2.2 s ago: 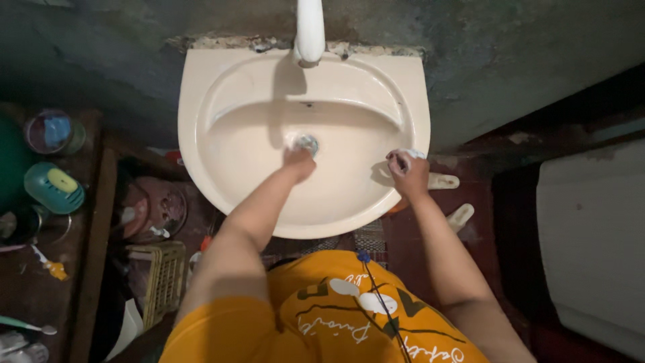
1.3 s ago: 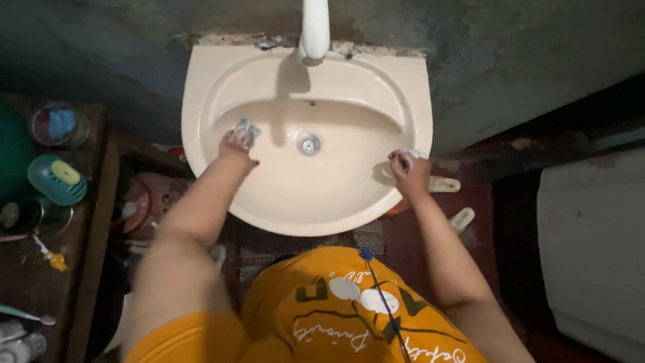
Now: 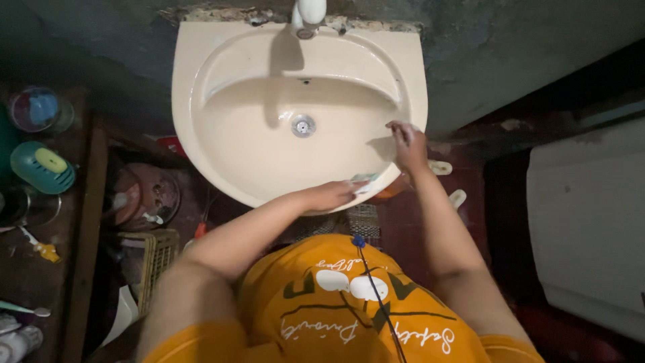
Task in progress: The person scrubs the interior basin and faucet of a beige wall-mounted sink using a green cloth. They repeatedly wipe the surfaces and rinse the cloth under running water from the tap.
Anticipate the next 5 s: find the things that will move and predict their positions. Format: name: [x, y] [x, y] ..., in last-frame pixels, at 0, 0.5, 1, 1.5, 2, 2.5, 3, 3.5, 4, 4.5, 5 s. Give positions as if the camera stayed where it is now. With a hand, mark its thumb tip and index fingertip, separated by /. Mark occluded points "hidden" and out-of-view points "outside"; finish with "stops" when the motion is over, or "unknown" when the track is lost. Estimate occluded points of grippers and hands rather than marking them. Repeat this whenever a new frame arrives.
green scrubbing cloth: [362, 182] [363, 187] [417, 105] [396, 27] [325, 95] [236, 139] [241, 140] [241, 137] [239, 138] [236, 136] [214, 138]
left hand: [351, 198]/[366, 182] [343, 203]/[371, 199] [412, 123]/[425, 118] [390, 52]/[404, 36] [314, 110]/[320, 96] [227, 151]/[233, 137] [237, 155]/[243, 144] [238, 150]/[242, 139] [236, 150]/[240, 141] [231, 152]/[237, 138] [202, 146]/[198, 132]
right hand: [395, 127]/[389, 124] [436, 155]/[435, 151] [439, 171]/[438, 164] [459, 168]/[456, 159] [433, 119]/[428, 105] [420, 130]/[422, 125] [401, 173]/[406, 167] [376, 178]/[359, 149] [420, 194]/[389, 170] [389, 182]/[357, 152] [298, 209]/[266, 167]

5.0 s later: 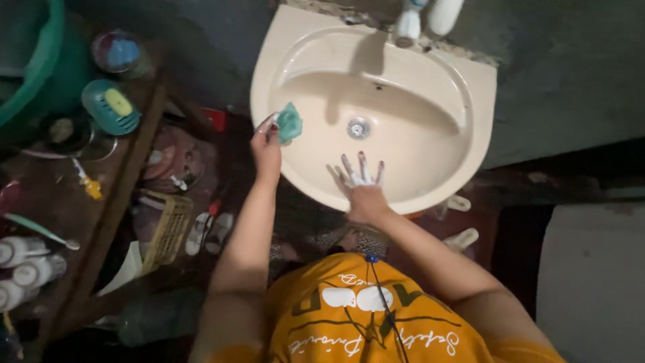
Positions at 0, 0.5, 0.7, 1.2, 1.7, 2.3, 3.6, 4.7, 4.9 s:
green scrubbing cloth: [288, 123] [195, 189] [198, 211] [230, 134] [271, 31] [342, 42] [390, 121] [375, 155] [421, 137]
left hand: [275, 127]/[275, 113] [186, 199]/[183, 189] [188, 214]/[186, 204] [238, 141]/[224, 134] [282, 44]/[264, 21] [363, 64]/[353, 40] [400, 130]/[389, 118] [356, 156]/[361, 147] [322, 136]/[323, 128]
right hand: [348, 213]/[331, 164] [255, 130]/[261, 72] [247, 82]/[261, 28] [386, 137]/[378, 134] [437, 168]/[433, 160] [436, 169]/[432, 163] [425, 165]/[415, 150] [389, 155]/[388, 150] [430, 132]/[435, 126]

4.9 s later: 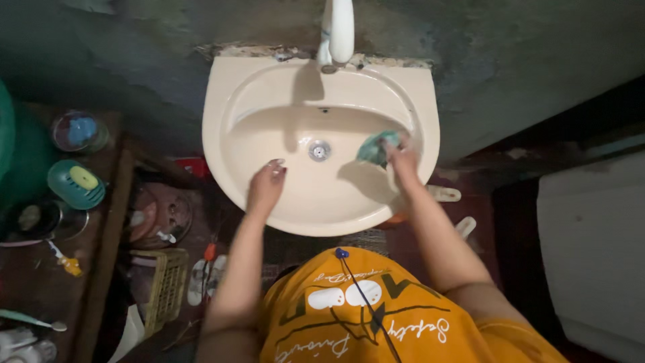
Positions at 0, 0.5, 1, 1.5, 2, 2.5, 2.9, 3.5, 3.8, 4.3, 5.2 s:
green scrubbing cloth: [379, 148] [373, 88] [396, 100] [392, 98] [385, 87] [383, 98] [302, 78] [335, 88] [390, 98] [289, 91] [357, 94]
left hand: [283, 171]/[283, 162] [258, 170]/[256, 172] [253, 162]/[252, 167] [254, 160]/[252, 165] [252, 160]/[252, 163] [251, 157]/[250, 161] [250, 155]/[250, 158] [252, 163]/[253, 167] [252, 166]/[254, 171] [256, 165]/[256, 172] [258, 164]/[256, 172]
right hand: [385, 142]/[390, 135] [344, 117]/[357, 78] [369, 138]/[381, 92] [363, 131]/[378, 87] [354, 119]/[370, 74] [345, 117]/[377, 81] [279, 121]/[289, 71] [311, 124]/[329, 92] [356, 120]/[381, 82] [276, 127]/[277, 80] [342, 121]/[351, 97]

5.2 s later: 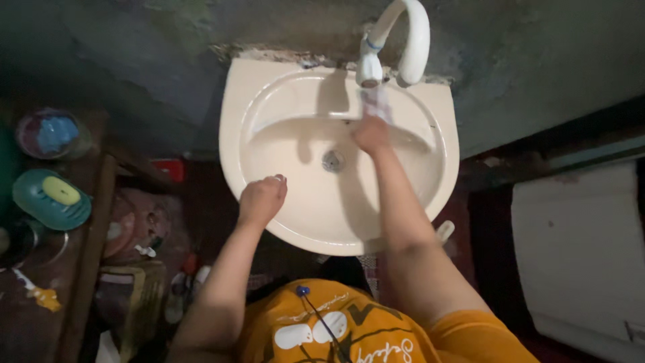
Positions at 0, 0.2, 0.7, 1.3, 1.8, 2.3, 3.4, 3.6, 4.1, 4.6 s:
green scrubbing cloth: [375, 104] [409, 121] [335, 104] [425, 126] [447, 131] [451, 122] [431, 103] [422, 119] [433, 129] [384, 224]
right hand: [358, 130]/[367, 106] [384, 142]/[403, 107] [311, 141]/[327, 103] [392, 150]/[414, 115] [419, 153]/[443, 121] [423, 147]/[444, 109] [399, 124]/[425, 93] [395, 149]/[410, 110] [408, 159]/[424, 124] [387, 238]/[380, 230]

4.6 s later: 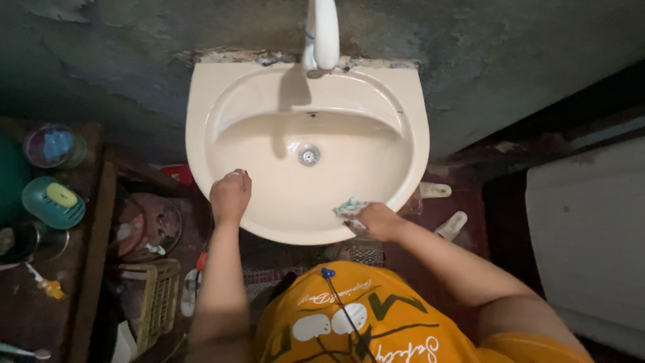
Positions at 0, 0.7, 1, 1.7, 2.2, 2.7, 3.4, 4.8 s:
green scrubbing cloth: [351, 211] [395, 162] [348, 202] [346, 208] [322, 198] [330, 168] [305, 179] [292, 207]
right hand: [352, 223]/[350, 217] [414, 211]/[379, 190] [329, 222]/[338, 200] [353, 230]/[333, 226] [319, 221]/[312, 201] [314, 202]/[318, 174] [286, 205]/[288, 186] [296, 220]/[290, 204]

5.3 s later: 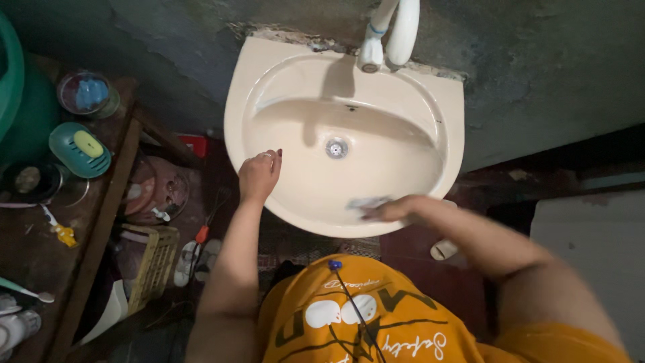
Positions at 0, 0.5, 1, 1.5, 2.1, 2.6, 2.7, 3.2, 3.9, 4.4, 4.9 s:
green scrubbing cloth: [367, 206] [309, 188] [348, 142] [321, 205] [358, 143] [370, 204] [377, 198] [382, 210] [323, 221] [238, 130] [262, 61]
left hand: [279, 154]/[275, 159] [281, 153]/[274, 163] [281, 154]/[274, 162] [283, 154]/[274, 157] [281, 152]/[274, 158] [293, 156]/[283, 168] [316, 160]/[310, 165] [403, 220]/[389, 203] [342, 231]/[334, 228] [258, 150]/[243, 120] [292, 75]/[260, 46]
right hand: [364, 220]/[358, 209] [300, 207]/[299, 190] [326, 166]/[335, 143] [324, 219]/[316, 212] [339, 175]/[344, 143] [377, 210]/[371, 199] [392, 201]/[386, 192] [412, 164]/[414, 163] [417, 168]/[418, 165] stops

